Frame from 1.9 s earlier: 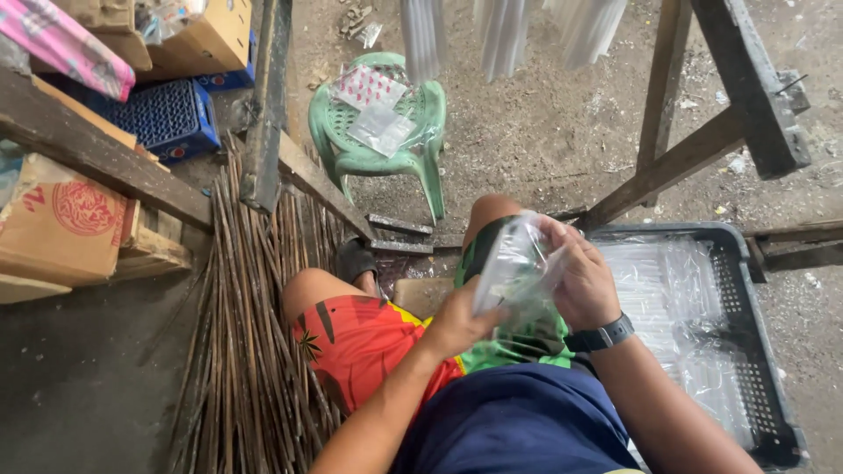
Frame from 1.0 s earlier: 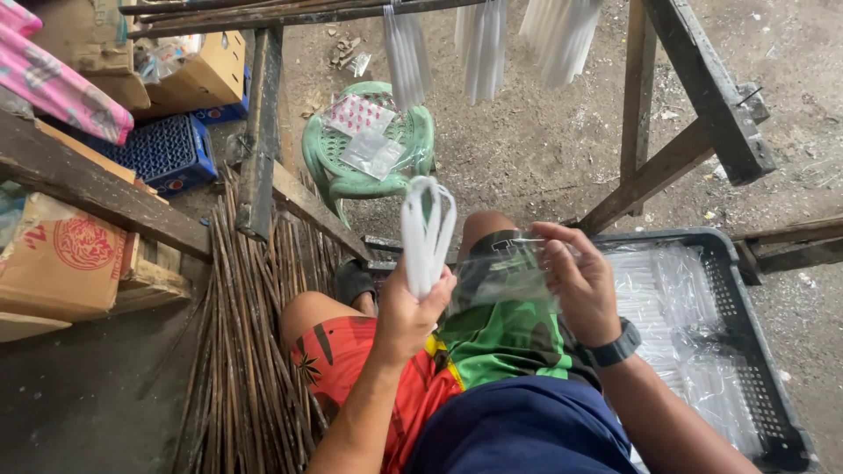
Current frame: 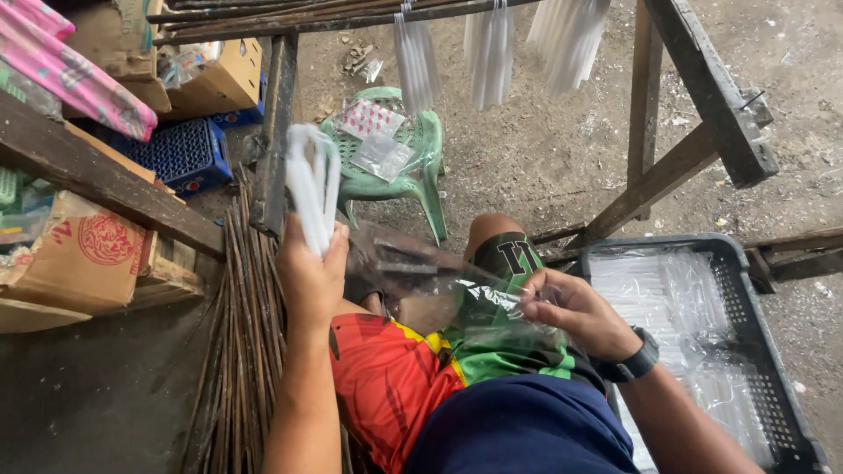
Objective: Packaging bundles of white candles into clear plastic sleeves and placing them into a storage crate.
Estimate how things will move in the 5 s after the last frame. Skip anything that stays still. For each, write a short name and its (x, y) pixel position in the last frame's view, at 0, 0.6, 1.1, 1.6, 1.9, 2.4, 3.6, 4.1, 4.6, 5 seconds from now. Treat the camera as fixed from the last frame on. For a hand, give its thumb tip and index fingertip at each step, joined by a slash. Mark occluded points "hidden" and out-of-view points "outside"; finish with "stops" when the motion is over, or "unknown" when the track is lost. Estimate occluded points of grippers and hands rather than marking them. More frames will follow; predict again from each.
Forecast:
bundle of white candles: (314, 195) (462, 241) (506, 352) (476, 327) (453, 293) (444, 288) (623, 307) (605, 312) (591, 318) (608, 314)
clear plastic sleeve: (441, 274) (499, 282) (501, 254) (477, 240) (460, 257) (442, 281) (614, 317) (608, 315) (592, 316) (608, 311)
left hand: (340, 228)/(321, 226) (476, 279)/(468, 264) (511, 402)/(516, 395) (486, 353)/(497, 347) (449, 264)/(470, 273) (431, 273)/(455, 278) (587, 346)/(578, 340) (580, 344)/(565, 303) (567, 361)/(556, 337) (593, 388)/(567, 318)
right hand: (520, 312)/(519, 303) (496, 299)/(514, 274) (509, 252)/(524, 254) (499, 291)/(480, 279) (471, 268)/(471, 267) (490, 311)/(476, 310) (646, 306)/(625, 299) (619, 312)/(606, 307) (604, 311)/(594, 300) (627, 306)/(613, 290)

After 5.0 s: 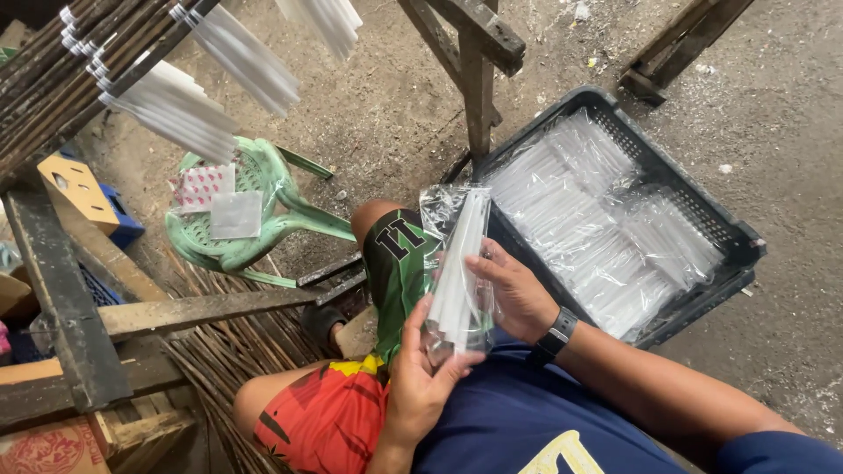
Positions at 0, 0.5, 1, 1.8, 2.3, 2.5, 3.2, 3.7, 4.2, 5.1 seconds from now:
bundle of white candles: (458, 274) (471, 266) (465, 272) (469, 257) (424, 328) (420, 413) (512, 304) (662, 286) (627, 281) (633, 255)
clear plastic sleeve: (457, 271) (472, 266) (466, 272) (466, 260) (431, 328) (426, 415) (519, 293) (662, 286) (627, 281) (633, 255)
left hand: (474, 357)/(429, 298) (454, 334)/(437, 318) (449, 335)/(421, 304) (404, 355)/(402, 292) (294, 321)/(312, 310) (371, 333)/(383, 315) (389, 225)/(395, 204) (342, 334)/(355, 328) (358, 329)/(372, 320) (399, 328)/(409, 326)
right hand: (467, 259)/(457, 244) (464, 263)/(452, 243) (463, 264)/(448, 244) (468, 261)/(444, 228) (504, 271)/(463, 267) (517, 255)/(481, 247) (478, 281)/(475, 280) (640, 263)/(642, 264) (628, 264)/(630, 280) (586, 268)/(620, 243)

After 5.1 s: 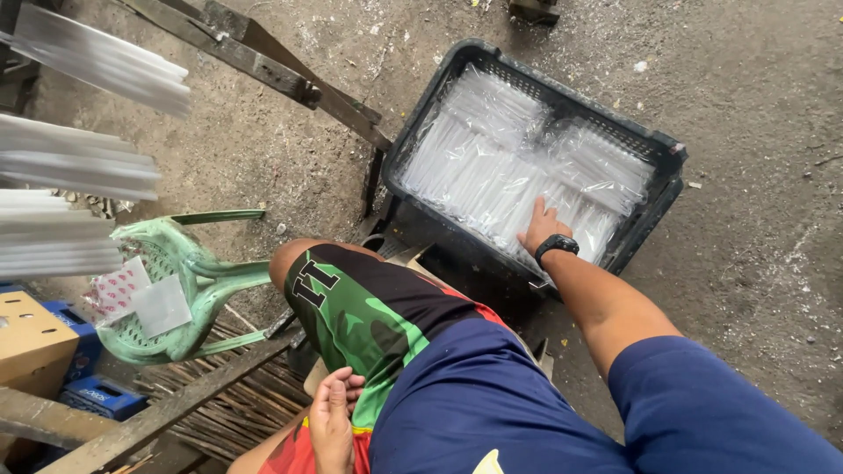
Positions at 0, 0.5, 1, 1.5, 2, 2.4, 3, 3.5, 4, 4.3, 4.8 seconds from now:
clear plastic sleeve: hidden (479, 284) (265, 380) outside outside (106, 318) (78, 315) (22, 284) outside outside (296, 455)
bundle of white candles: hidden hidden (44, 261) (44, 261) (92, 284) (201, 342) (159, 374) outside (227, 470) (268, 400) (259, 355)
long dark rod: hidden hidden outside outside outside (73, 342) (24, 346) outside (25, 381) stops
bundle of white candles: hidden hidden (90, 173) (90, 173) (80, 214) (239, 309) (141, 343) outside outside stops
bundle of white candles: hidden hidden (96, 76) (96, 76) (59, 111) (230, 215) (30, 257) (105, 349) outside stops
left hand: (336, 382)/(350, 371) (335, 374)/(334, 362) (271, 405)/(288, 397) (292, 388)/(292, 388) (295, 379)/(290, 374) outside/(39, 450) outside outside outside outside outside
right hand: (517, 235)/(542, 198) (442, 215)/(431, 206) (231, 328)/(222, 294) outside outside (96, 329)/(89, 314) (33, 321)/(41, 306) (26, 303)/(12, 281) outside outside/(209, 473) (210, 436)/(221, 433)

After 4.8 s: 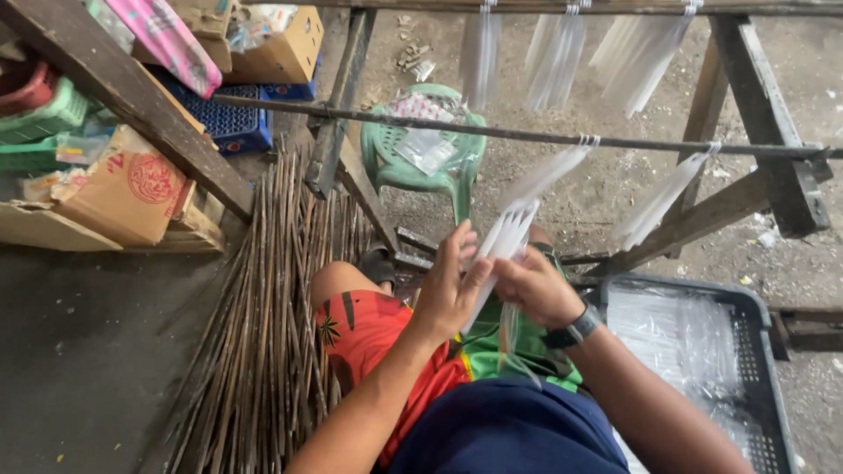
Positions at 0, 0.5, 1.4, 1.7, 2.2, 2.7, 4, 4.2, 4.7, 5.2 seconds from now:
clear plastic sleeve: (511, 336) (512, 313) (469, 261) (519, 253) (519, 262) (531, 266) (552, 220) (551, 231) (560, 235) (537, 265)
bundle of white candles: (498, 257) (458, 232) (338, 218) (404, 215) (475, 240) (486, 240) (506, 300) (515, 310) (522, 294) (518, 292)
left hand: (486, 262)/(467, 224) (489, 279)/(482, 283) (411, 238)/(403, 243) (436, 249)/(418, 243) (500, 280)/(487, 275) (493, 278)/(480, 270) (517, 334)/(511, 337) (529, 344)/(524, 348) (525, 333)/(540, 320) (532, 325)/(538, 304)
right hand: (491, 261)/(496, 267) (533, 240)/(497, 231) (528, 313)/(524, 311) (541, 277)/(551, 280) (519, 290)/(529, 258) (519, 292)/(538, 241) (560, 263)/(552, 239) (558, 263)/(549, 243) (548, 281)/(533, 256) (542, 281)/(521, 272)

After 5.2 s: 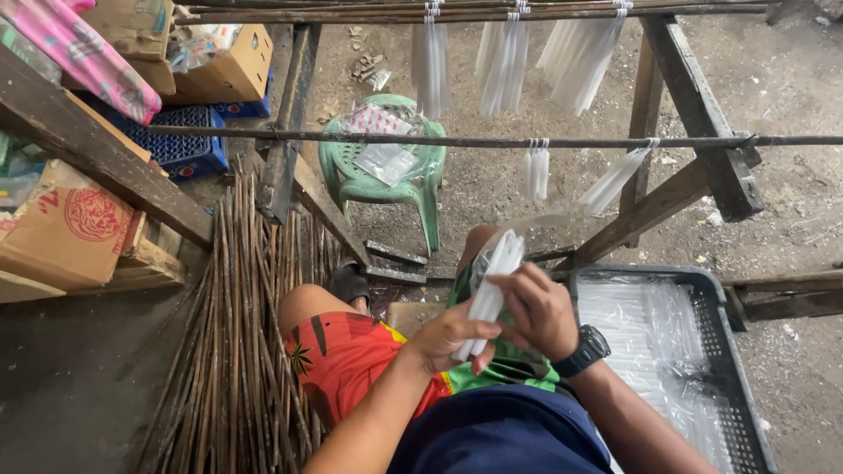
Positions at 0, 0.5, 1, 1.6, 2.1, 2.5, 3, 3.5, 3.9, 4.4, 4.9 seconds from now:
clear plastic sleeve: (503, 270) (519, 284) (553, 292) (567, 300) (557, 300) (550, 285) (568, 249) (609, 250) (624, 248) (627, 250) (609, 267)
bundle of white candles: (490, 296) (515, 289) (553, 294) (571, 315) (562, 314) (559, 291) (560, 268) (597, 268) (613, 263) (614, 267) (603, 276)
left hand: (504, 330)/(508, 308) (489, 264)/(503, 273) (548, 327)/(535, 285) (571, 302)/(534, 230) (571, 284)/(567, 239) (549, 235)/(526, 184) (551, 282)/(534, 288) (567, 321)/(547, 309) (567, 315)/(543, 324) (550, 298)/(539, 279) (554, 325)/(541, 306)
right hand: (509, 285)/(489, 278) (538, 268)/(524, 266) (581, 282)/(569, 274) (558, 327)/(537, 302) (558, 326)/(536, 306) (555, 319)/(527, 280) (592, 275)/(575, 238) (609, 263)/(603, 218) (622, 258)/(613, 206) (606, 264)/(605, 217) (607, 264)/(603, 222)

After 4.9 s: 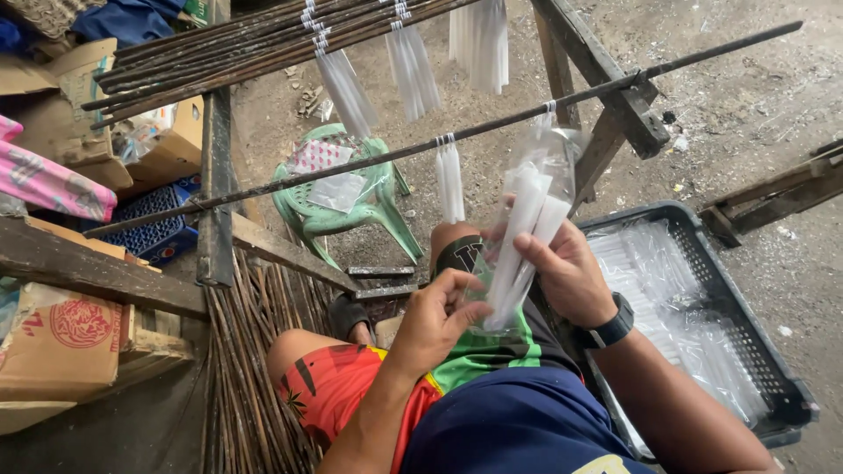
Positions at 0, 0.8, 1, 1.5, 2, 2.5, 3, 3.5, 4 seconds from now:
clear plastic sleeve: (524, 237) (512, 245) (513, 242) (513, 242) (518, 241) (524, 247) (548, 260) (827, 345) (646, 402)
bundle of white candles: (522, 248) (511, 254) (514, 248) (511, 253) (517, 252) (521, 256) (540, 270) (814, 347) (646, 402)
left hand: (492, 307)/(479, 291) (481, 301)/(487, 291) (493, 301)/(486, 286) (475, 292)/(475, 283) (504, 314)/(489, 298) (505, 311)/(494, 298) (506, 304)/(503, 303) (506, 334)/(504, 316) (498, 334)/(496, 320)
right hand: (515, 237)/(506, 196) (520, 253)/(500, 215) (518, 242)/(508, 218) (527, 246)/(517, 211) (507, 258)/(509, 231) (517, 251)/(513, 220) (553, 261)/(525, 234) (825, 335)/(814, 315) (682, 398)/(671, 391)

